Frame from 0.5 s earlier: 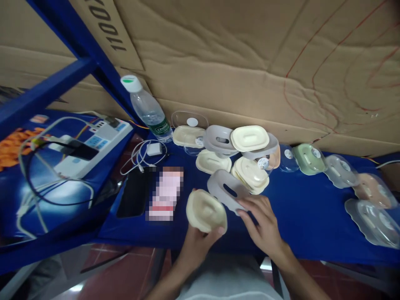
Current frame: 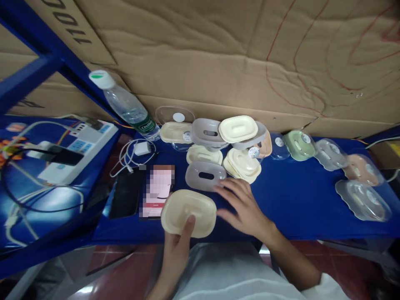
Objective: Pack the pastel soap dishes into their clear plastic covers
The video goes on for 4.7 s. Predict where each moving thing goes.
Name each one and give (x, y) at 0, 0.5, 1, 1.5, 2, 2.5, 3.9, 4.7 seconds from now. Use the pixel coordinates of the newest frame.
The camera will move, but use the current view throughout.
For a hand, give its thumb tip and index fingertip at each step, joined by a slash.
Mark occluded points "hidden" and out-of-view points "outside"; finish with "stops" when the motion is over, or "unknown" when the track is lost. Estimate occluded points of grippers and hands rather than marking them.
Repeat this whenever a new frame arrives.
cream soap dish insert: (189, 213) (212, 168) (208, 161) stops
clear plastic cover with sticker: (279, 146) (279, 146) (279, 146) (284, 159) (250, 136) (233, 128) stops
green slotted soap dish: (300, 145) (300, 145) (300, 145) (300, 145) (300, 145) (299, 149) (257, 207) (244, 225)
clear plastic cover with sticker: (302, 142) (302, 142) (302, 142) (302, 142) (302, 142) (301, 146) (211, 130) (211, 130)
left hand: (189, 214)/(174, 200) (211, 205)/(204, 186) (213, 205)/(219, 195) (213, 204)/(219, 196) (214, 203)/(221, 196) (212, 204)/(220, 198) (252, 231)/(252, 218) (254, 264)/(239, 214)
right hand: (215, 213)/(210, 191) (228, 184)/(221, 175) (273, 173)/(280, 159) (275, 169)/(286, 160) (259, 152)/(258, 136) (293, 161)/(305, 151) (268, 210)/(260, 192) (247, 248)/(247, 241)

